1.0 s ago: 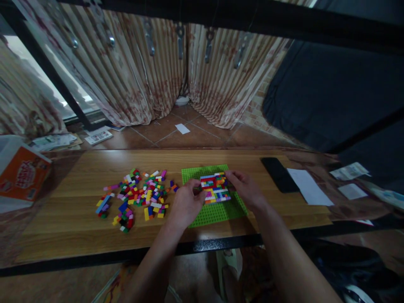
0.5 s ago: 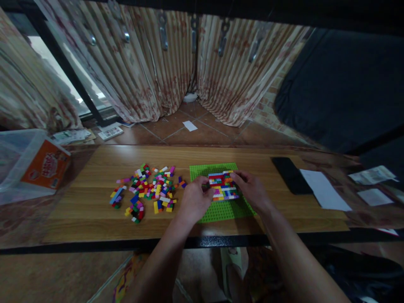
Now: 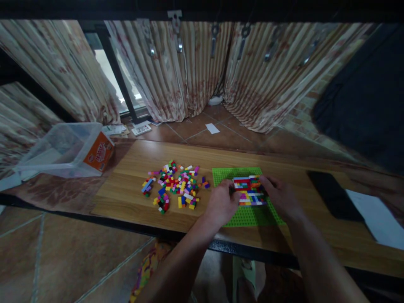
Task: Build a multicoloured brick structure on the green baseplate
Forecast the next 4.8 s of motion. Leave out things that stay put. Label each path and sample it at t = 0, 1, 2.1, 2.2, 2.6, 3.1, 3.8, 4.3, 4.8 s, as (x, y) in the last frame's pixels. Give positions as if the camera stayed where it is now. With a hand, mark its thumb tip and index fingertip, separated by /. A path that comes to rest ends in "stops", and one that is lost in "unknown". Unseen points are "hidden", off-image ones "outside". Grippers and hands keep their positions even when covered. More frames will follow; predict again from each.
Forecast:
small orange brick: hidden (224, 174) (261, 185) (261, 185) (261, 184) (260, 185) hidden hidden hidden
left hand: (238, 192)/(238, 187) (223, 178)/(224, 176) (234, 184)/(234, 179) (235, 184)/(235, 180) (236, 185)/(237, 183) (236, 186)/(237, 184) (226, 185)/(228, 179) (194, 178)/(204, 173) (203, 178)/(210, 180)
right hand: (259, 177)/(254, 181) (274, 173)/(269, 173) (265, 186)/(259, 185) (264, 186)/(259, 186) (262, 185)/(261, 178) (259, 185)/(259, 180) (260, 186)/(259, 180) (274, 177)/(272, 175) (275, 175)/(271, 174)

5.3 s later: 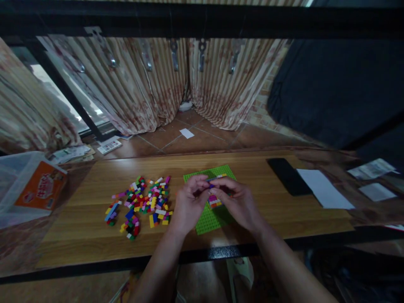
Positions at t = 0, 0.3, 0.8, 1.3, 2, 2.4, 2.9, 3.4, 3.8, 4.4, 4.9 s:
small dark blue brick: (210, 184) (226, 181) (223, 185) (224, 184) (226, 183) hidden hidden hidden hidden hidden hidden
small pink brick: hidden hidden hidden hidden hidden hidden hidden hidden hidden (170, 215) (179, 202)
left hand: (211, 190)/(209, 179) (209, 189)/(207, 177) (203, 189)/(206, 182) (205, 190)/(207, 186) (204, 192)/(207, 185) (201, 192)/(204, 185) (175, 182)/(178, 176) (145, 179)/(144, 174) (141, 182)/(141, 176) (137, 182)/(136, 177) (151, 182)/(151, 177)
right hand: (212, 191)/(209, 186) (227, 181)/(225, 180) (227, 186)/(223, 186) (225, 185)/(225, 182) (223, 185)/(226, 179) (222, 187)/(226, 179) (218, 185)/(216, 184) (174, 212)/(169, 211) (169, 208)/(167, 211) (171, 217)/(165, 217) (183, 203)/(177, 204)

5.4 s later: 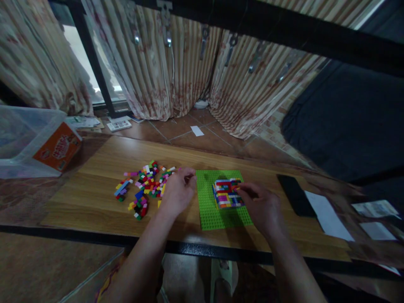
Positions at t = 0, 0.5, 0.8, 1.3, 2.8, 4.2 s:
left hand: (194, 178)/(199, 176) (233, 204)/(235, 194) (232, 202)/(234, 192) unknown
right hand: (239, 190)/(236, 188) (238, 190)/(237, 189) (239, 191)/(234, 188) (236, 188)/(231, 187) (239, 185)/(238, 182) (240, 185)/(239, 179)

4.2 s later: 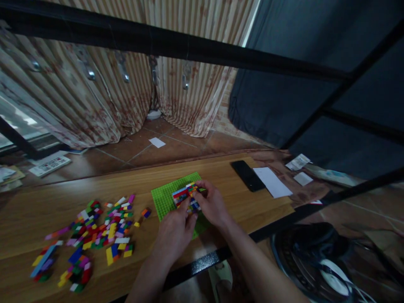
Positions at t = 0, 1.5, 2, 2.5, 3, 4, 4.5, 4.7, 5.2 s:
small yellow brick: (136, 224) (136, 224) (136, 226) (136, 227) (142, 216) hidden hidden hidden hidden
pile of loose multicoloured bricks: (90, 239) (90, 239) (90, 239) (90, 239) (90, 239) (90, 239) (90, 239) (90, 239) (93, 247)
left hand: (194, 215)/(193, 200) (134, 201)/(135, 198) (137, 221)/(142, 210) (133, 233)/(145, 219) (143, 219)/(148, 199) unknown
right hand: (195, 192)/(194, 185) (183, 211)/(197, 184) (189, 201)/(195, 184) (187, 199)/(190, 183) (187, 197)/(190, 180) (188, 194)/(188, 191) (188, 195)/(189, 190) (187, 196)/(188, 190) (184, 196)/(185, 191)

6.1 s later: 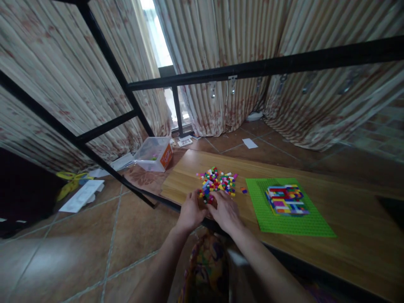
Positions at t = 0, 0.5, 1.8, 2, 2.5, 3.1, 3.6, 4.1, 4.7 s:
small red brick: hidden hidden hidden hidden (284, 183) (297, 191) (312, 191) (313, 190) (286, 187)
left hand: (206, 211)/(199, 191) (200, 200)/(206, 190) (198, 182)/(194, 178) (200, 179)/(198, 178) (288, 185)/(277, 182) (299, 193)/(298, 193) (279, 187)/(277, 191) (273, 197)/(274, 201) (271, 199)/(279, 203)
right hand: (210, 203)/(209, 195) (219, 196)/(215, 191) (221, 191)/(219, 190) (227, 186)/(224, 185) (282, 187)/(277, 185) (299, 195)/(294, 194) (314, 194)/(308, 192) (313, 192)/(309, 191) (289, 189)/(286, 187)

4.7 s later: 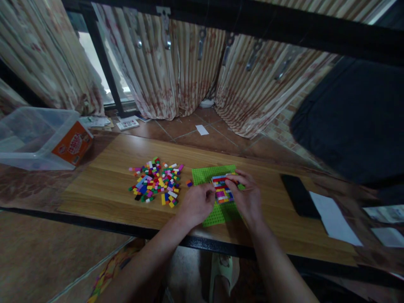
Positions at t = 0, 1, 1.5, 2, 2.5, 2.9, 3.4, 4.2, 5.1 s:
left hand: (213, 194)/(220, 197) (212, 195)/(218, 197) (211, 196)/(216, 196) (211, 195)/(217, 196) (211, 195)/(215, 195) (212, 194)/(215, 195) (212, 189)/(218, 189) (196, 191)/(201, 180) (190, 181)/(194, 182)

